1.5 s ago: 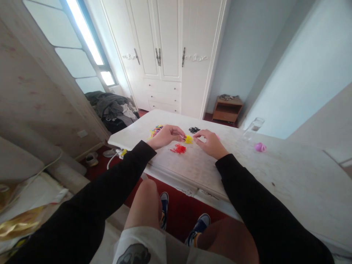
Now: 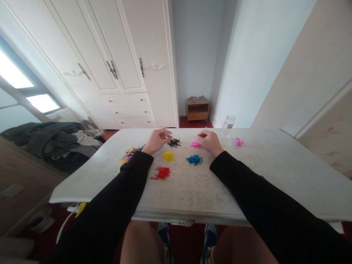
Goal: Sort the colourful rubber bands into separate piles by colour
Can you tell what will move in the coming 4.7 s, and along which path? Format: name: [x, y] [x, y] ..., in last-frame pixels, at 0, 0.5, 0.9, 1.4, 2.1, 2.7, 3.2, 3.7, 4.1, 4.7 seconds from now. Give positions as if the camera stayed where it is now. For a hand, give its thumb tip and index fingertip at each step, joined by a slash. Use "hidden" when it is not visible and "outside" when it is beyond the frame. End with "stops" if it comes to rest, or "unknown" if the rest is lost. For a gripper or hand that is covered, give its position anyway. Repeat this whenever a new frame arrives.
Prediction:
blue rubber band: hidden hidden hidden hidden hidden hidden hidden [148, 144] [151, 142] [168, 144]
left hand: [174, 139]/[172, 135] [173, 137]/[171, 136] [171, 136]/[170, 135] [170, 137]/[170, 135] [146, 134]/[148, 132] [146, 146]/[150, 141] [150, 143]/[152, 139] [150, 144]/[153, 139] [154, 140]/[154, 135] [172, 142]/[169, 135]
right hand: [197, 136]/[197, 139] [198, 138]/[196, 139] [201, 138]/[198, 139] [202, 141]/[199, 143] [200, 138]/[196, 138] [199, 138]/[196, 138] [198, 139]/[196, 141] [197, 140]/[195, 142] [197, 140]/[195, 142] [177, 158]/[169, 151]

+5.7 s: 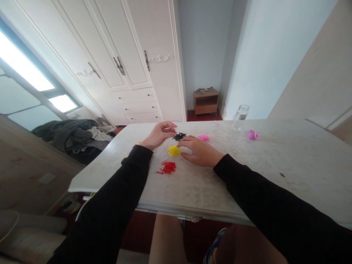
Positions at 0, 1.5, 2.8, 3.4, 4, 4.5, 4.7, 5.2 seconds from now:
blue rubber band: [175, 137] [202, 147] [202, 151] hidden hidden hidden hidden hidden
left hand: [177, 136]/[175, 129] [177, 134]/[173, 128] [157, 133]/[159, 131] [154, 143]/[160, 138] [154, 143]/[160, 138] [152, 141]/[159, 137] [153, 142]/[159, 138] [151, 140]/[157, 135]
right hand: [182, 153]/[176, 150] [207, 148]/[204, 147] [204, 146]/[203, 149] stops

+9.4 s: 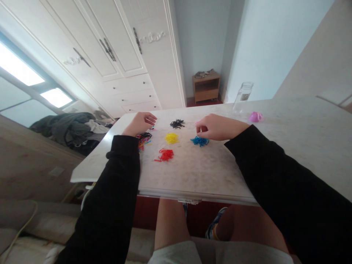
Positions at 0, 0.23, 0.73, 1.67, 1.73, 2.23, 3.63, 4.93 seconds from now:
black rubber band: hidden [153, 128] [155, 124] [171, 127] [171, 128] [173, 129] [173, 128] [171, 123]
pink rubber band: hidden [153, 129] [155, 125] [173, 129] [173, 129] [174, 129] [176, 131] [202, 122]
left hand: [152, 127]/[156, 121] [154, 128]/[155, 123] [156, 128]/[159, 122] [176, 133]/[178, 124] [176, 133]/[178, 125] [176, 133]/[177, 125] [177, 132]/[176, 125] [172, 123]/[169, 119]
right hand: [201, 135]/[199, 137] [201, 135]/[199, 137] [201, 135]/[199, 137] [183, 142]/[171, 134] [183, 141]/[171, 134] [184, 136]/[173, 130] [184, 140]/[175, 137] [204, 122]/[204, 124]

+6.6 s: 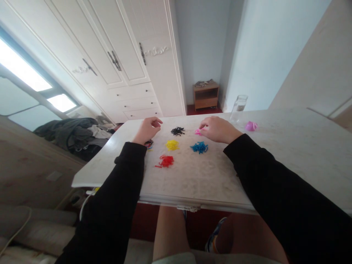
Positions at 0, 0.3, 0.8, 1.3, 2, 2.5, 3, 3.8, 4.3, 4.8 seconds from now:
blue rubber band: hidden hidden hidden hidden hidden [151, 147] [153, 146] [170, 127] [174, 129] [179, 131]
yellow rubber band: hidden hidden hidden hidden hidden hidden hidden [169, 127] [173, 129] [177, 131]
left hand: [160, 129]/[162, 126] [151, 134]/[155, 132] [153, 129]/[157, 126] [147, 147]/[148, 145] [150, 146]/[154, 145] [150, 145]/[151, 142] [151, 147]/[154, 147] [173, 125]/[171, 125] [179, 127]/[174, 127] [181, 131]/[178, 129]
right hand: [200, 131]/[200, 132] [199, 131]/[200, 132] [199, 132]/[200, 133] [198, 132]/[199, 133] [197, 131]/[199, 132] [199, 131]/[199, 131] [199, 131]/[198, 132] [198, 131]/[198, 133] [195, 134]/[193, 135] [187, 141]/[179, 135]

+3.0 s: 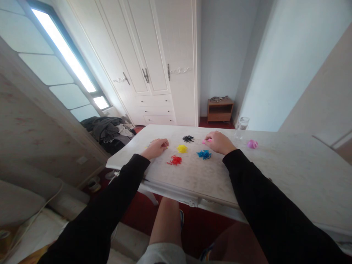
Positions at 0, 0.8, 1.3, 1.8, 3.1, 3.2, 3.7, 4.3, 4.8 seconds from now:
blue rubber band: [167, 147] [183, 135] [186, 136] [190, 138] [190, 140] [190, 140] [194, 142] [196, 141] [204, 147]
yellow rubber band: hidden [182, 135] [185, 136] [188, 138] [189, 140] [190, 140] [187, 143] stops
left hand: [165, 148]/[168, 148] [185, 133]/[184, 133] [189, 136]/[186, 135] [191, 139]/[189, 137] [192, 142]/[190, 137] [192, 142]/[190, 138] [186, 145]/[187, 144] stops
right hand: [206, 141]/[205, 142] [205, 141]/[205, 143] [202, 143]/[200, 144] [195, 147]/[189, 142] [193, 149]/[188, 146] [193, 148]/[188, 147] [197, 143]/[192, 145] [200, 142]/[196, 142] [209, 146]/[203, 147]

